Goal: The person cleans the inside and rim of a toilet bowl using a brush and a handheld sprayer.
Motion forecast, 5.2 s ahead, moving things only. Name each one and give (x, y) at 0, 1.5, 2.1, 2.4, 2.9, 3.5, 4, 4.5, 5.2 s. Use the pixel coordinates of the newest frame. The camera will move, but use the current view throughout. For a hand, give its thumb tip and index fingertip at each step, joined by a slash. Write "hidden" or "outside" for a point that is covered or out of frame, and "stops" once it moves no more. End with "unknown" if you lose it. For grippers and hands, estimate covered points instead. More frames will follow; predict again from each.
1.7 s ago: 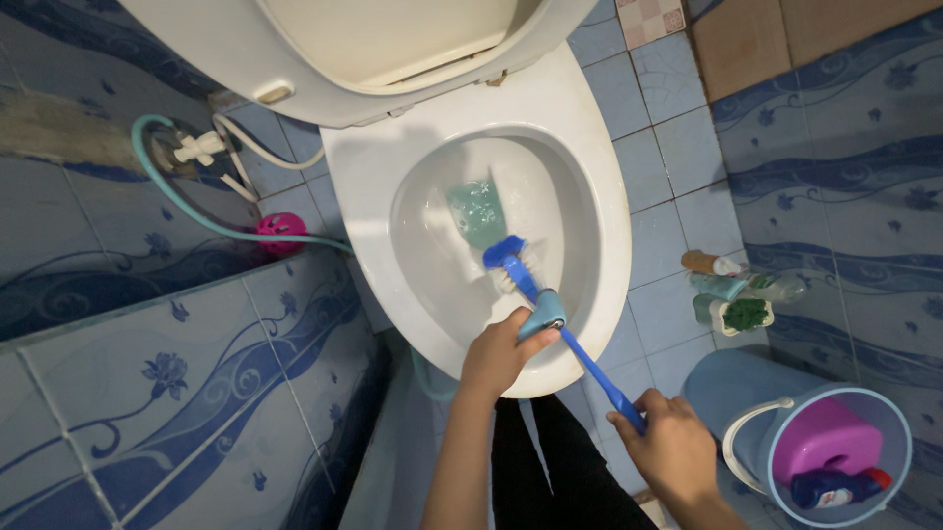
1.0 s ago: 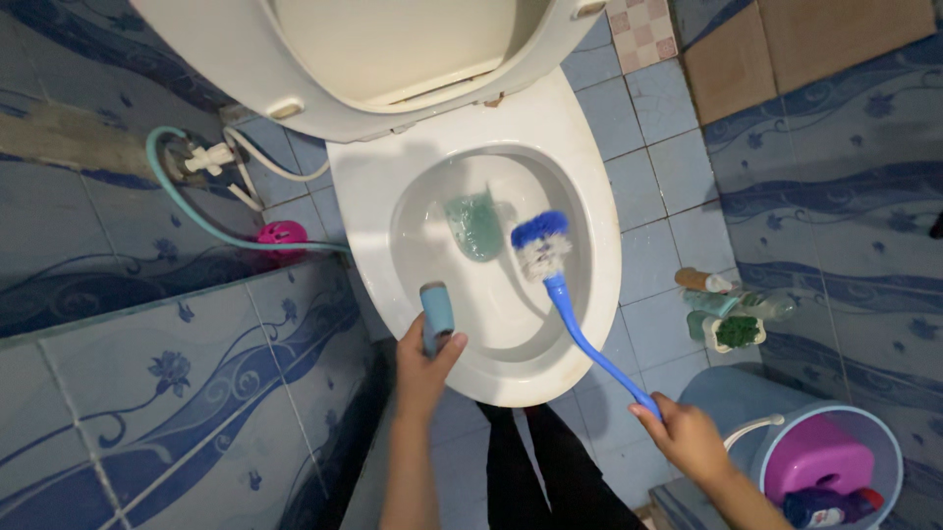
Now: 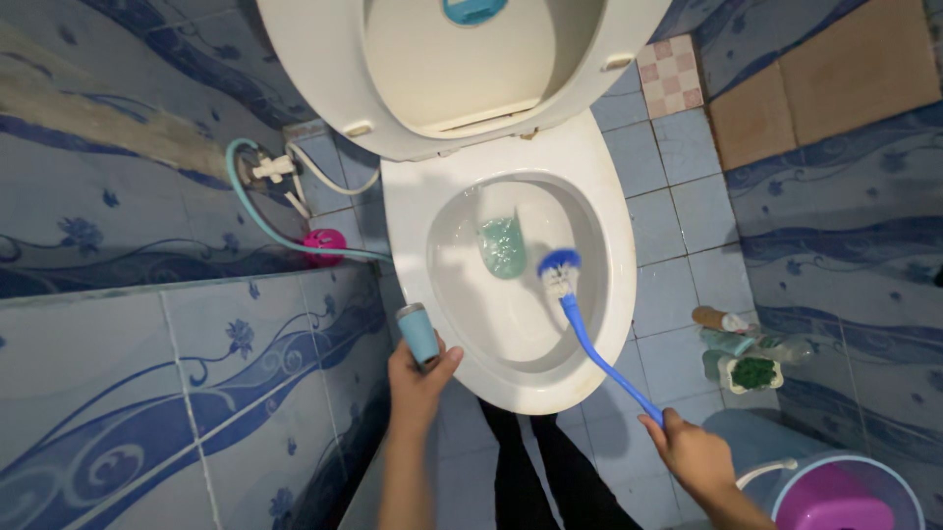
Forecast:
blue toilet brush: (589, 347) (377, 214) (287, 210) (260, 171) (287, 231) (280, 252) (279, 138) (275, 106) (341, 171)
light blue handheld sprayer with hose: (420, 340) (393, 339) (365, 382) (260, 306) (306, 323) (354, 330) (141, 192) outside outside
left hand: (459, 353)/(440, 352) (431, 345)/(411, 325) (381, 363)/(380, 361) (272, 312)/(267, 317) (355, 299)/(329, 298) (393, 316)/(371, 311) (185, 165)/(153, 164) outside outside
right hand: (643, 421)/(665, 428) (481, 293)/(468, 267) (329, 224)/(334, 231) (307, 185)/(304, 183) (308, 248)/(318, 252) (272, 266)/(282, 265) (311, 165)/(312, 174) (318, 141)/(316, 147) (378, 176)/(384, 190)

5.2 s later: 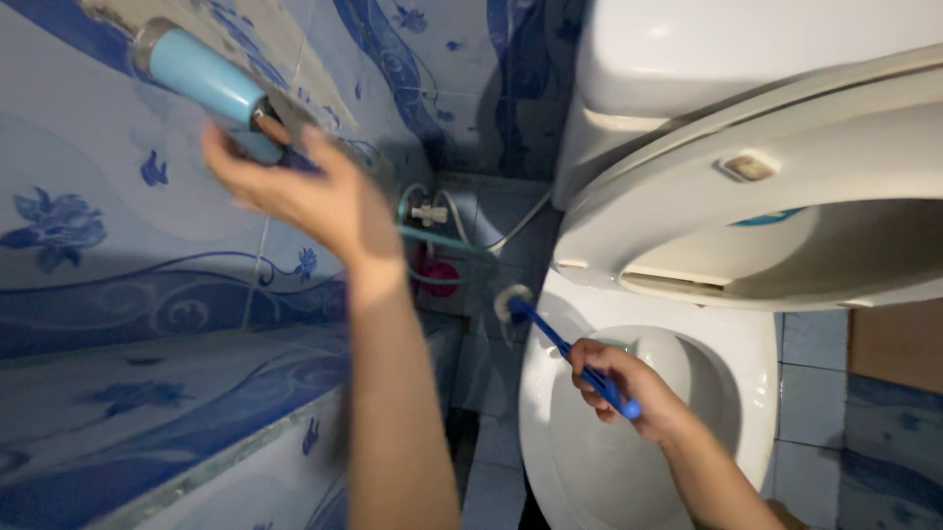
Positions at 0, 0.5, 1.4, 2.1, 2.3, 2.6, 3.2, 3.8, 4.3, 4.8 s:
blue toilet brush: (561, 346) (510, 327) (472, 285) (467, 291) (454, 296) (448, 296) (382, 306) stops
light blue handheld sprayer with hose: (224, 91) (249, 158) (249, 158) (249, 158) (249, 158) (249, 158) (249, 158) (219, 112) (599, 376) outside
left hand: (317, 143)/(226, 135) (510, 375)/(494, 364) (516, 362)/(507, 351) (523, 357)/(516, 350) (532, 360)/(520, 351) (517, 360)/(514, 353) (535, 368)/(526, 359) (527, 354)/(516, 349) (502, 385)/(486, 376) (623, 446)/(622, 467)
right hand: (586, 358)/(582, 368) (512, 359)/(515, 363) (479, 300)/(491, 312) (472, 307)/(483, 306) (465, 313)/(469, 311) (463, 312)/(470, 313) (366, 327)/(364, 306) (173, 159)/(183, 120) (568, 378)/(576, 362) outside

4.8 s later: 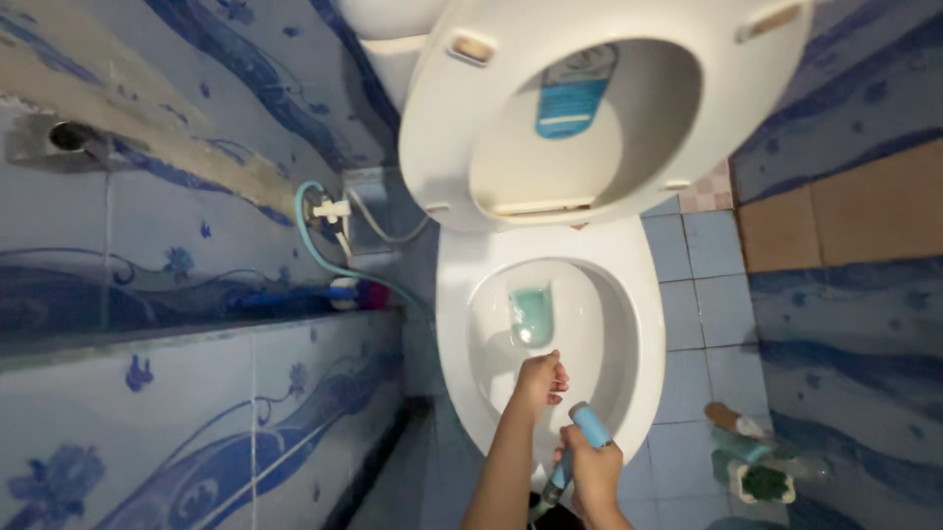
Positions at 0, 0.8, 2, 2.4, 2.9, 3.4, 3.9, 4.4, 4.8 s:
light blue handheld sprayer with hose: (582, 437) (601, 430) (568, 371) (609, 345) (591, 326) (555, 323) (519, 361) (497, 419) (513, 473)
left hand: (556, 354)/(560, 372) (572, 426)/(571, 436) (574, 396)/(561, 391) (569, 362)/(552, 339) (496, 381)/(487, 367) (457, 371)/(441, 352) (445, 360)/(434, 339) (434, 337)/(431, 318) (456, 389)/(443, 367)
right hand: (568, 431)/(566, 434) (587, 420)/(580, 430) (559, 351)/(556, 352) (582, 339)/(586, 339) (578, 318)/(575, 320) (536, 321)/(535, 325) (500, 362)/(497, 369) (478, 417)/(476, 427) (493, 473)/(495, 482)

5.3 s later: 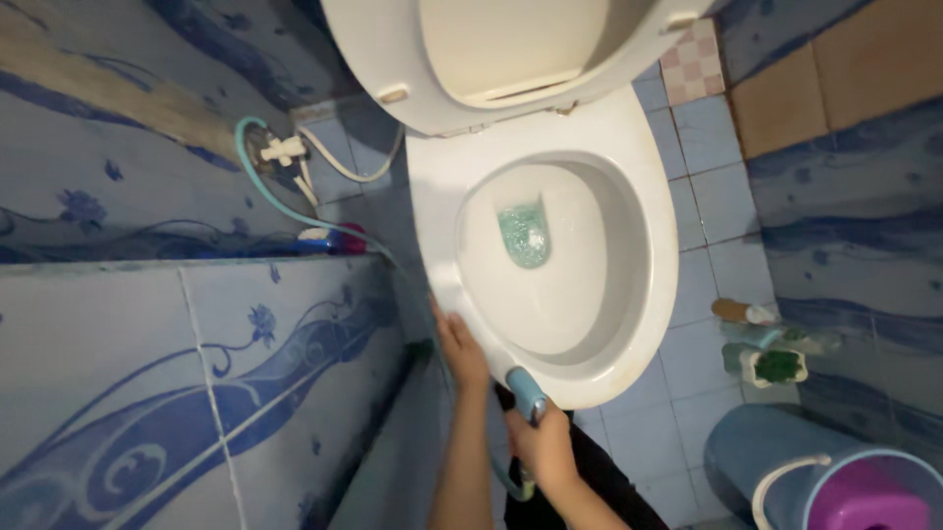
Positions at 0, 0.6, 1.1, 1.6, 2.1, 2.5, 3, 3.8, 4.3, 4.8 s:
light blue handheld sprayer with hose: (528, 412) (647, 467) (713, 375) (716, 330) (654, 349) (644, 312) (599, 280) (525, 294) (524, 327) (554, 329)
left hand: (454, 315)/(433, 297) (562, 378)/(500, 369) (502, 330)/(464, 314) (493, 327)/(464, 305) (487, 321)/(458, 302) stops
right hand: (511, 414)/(515, 420) (634, 458)/(628, 467) (698, 366)/(691, 371) (692, 325)/(690, 336) (635, 325)/(637, 355) (676, 288)/(637, 307) (627, 249)/(596, 274) (501, 264)/(513, 293) (507, 336)/(523, 351) (559, 338)/(563, 338)

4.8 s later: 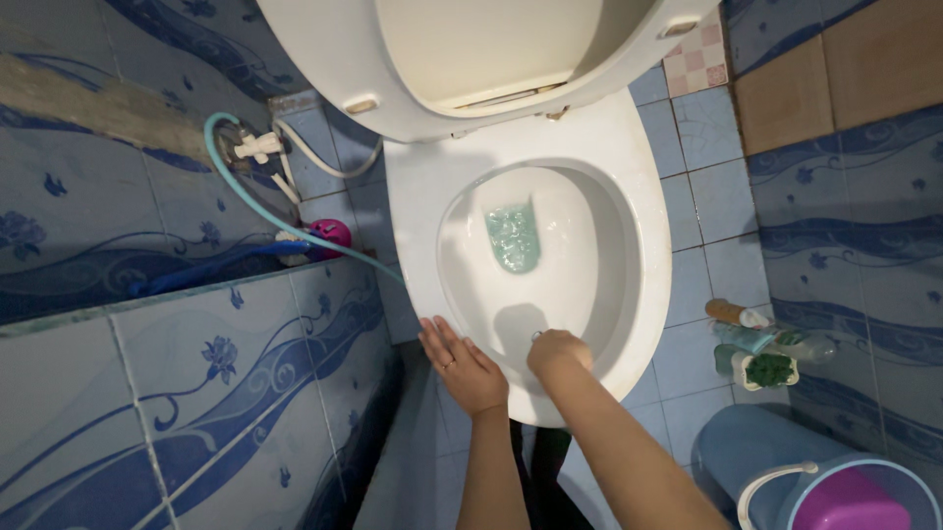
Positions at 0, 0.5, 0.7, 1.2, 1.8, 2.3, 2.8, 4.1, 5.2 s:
light blue handheld sprayer with hose: (541, 342) (582, 299) (589, 280) (654, 329) (576, 367) (536, 310) (593, 302) (608, 292) (547, 351)
left hand: (466, 340)/(436, 318) (464, 338)/(434, 315) (462, 339)/(433, 317) (466, 337)/(436, 314) (468, 337)/(438, 316) (473, 340)/(439, 318) (474, 343)/(441, 320) (469, 339)/(436, 317) (412, 151)/(440, 154)
right hand: (546, 352)/(550, 351) (585, 308)/(592, 309) (577, 277)/(598, 287) (641, 323)/(639, 327) (559, 358)/(562, 362) (532, 291)/(529, 302) (604, 281)/(597, 285) (601, 275)/(601, 279) (524, 331)/(515, 339)

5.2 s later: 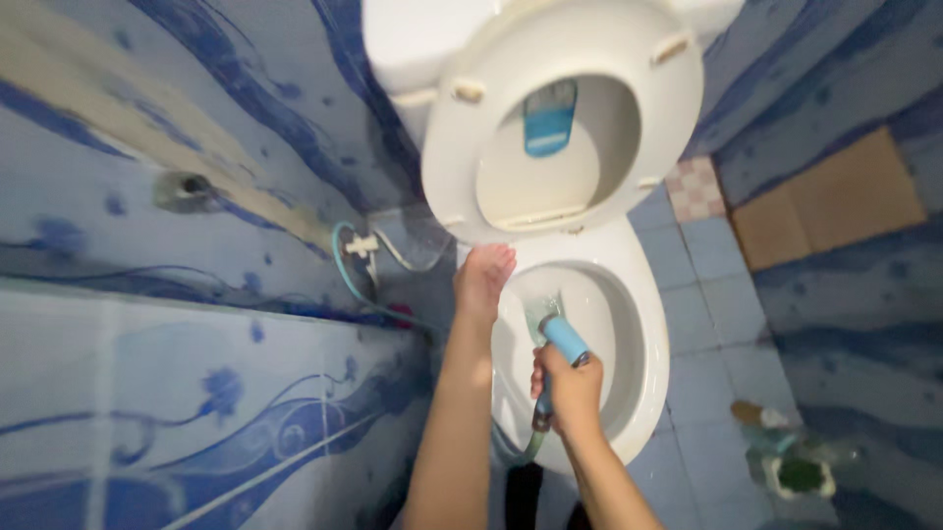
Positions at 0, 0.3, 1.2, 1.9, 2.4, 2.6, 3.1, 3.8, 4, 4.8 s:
light blue handheld sprayer with hose: (556, 364) (551, 365) (657, 271) (701, 294) (657, 289) (610, 277) (598, 325) (572, 376) (564, 410) (640, 510)
left hand: (477, 248)/(495, 250) (463, 226)/(475, 247) (479, 273)/(479, 236) (497, 299)/(496, 274) (466, 319)/(467, 295) (467, 322)/(471, 299) (477, 336)/(479, 314) (459, 364)/(468, 355) (459, 372)/(468, 365) (592, 486)/(599, 437)
right hand: (542, 350)/(537, 356) (533, 351)/(534, 358) (632, 236)/(628, 247) (689, 270)/(682, 279) (635, 265)/(631, 275) (594, 263)/(594, 271) (584, 303)/(582, 317) (552, 364)/(555, 375) (546, 395)/(548, 404) (631, 494)/(630, 500)

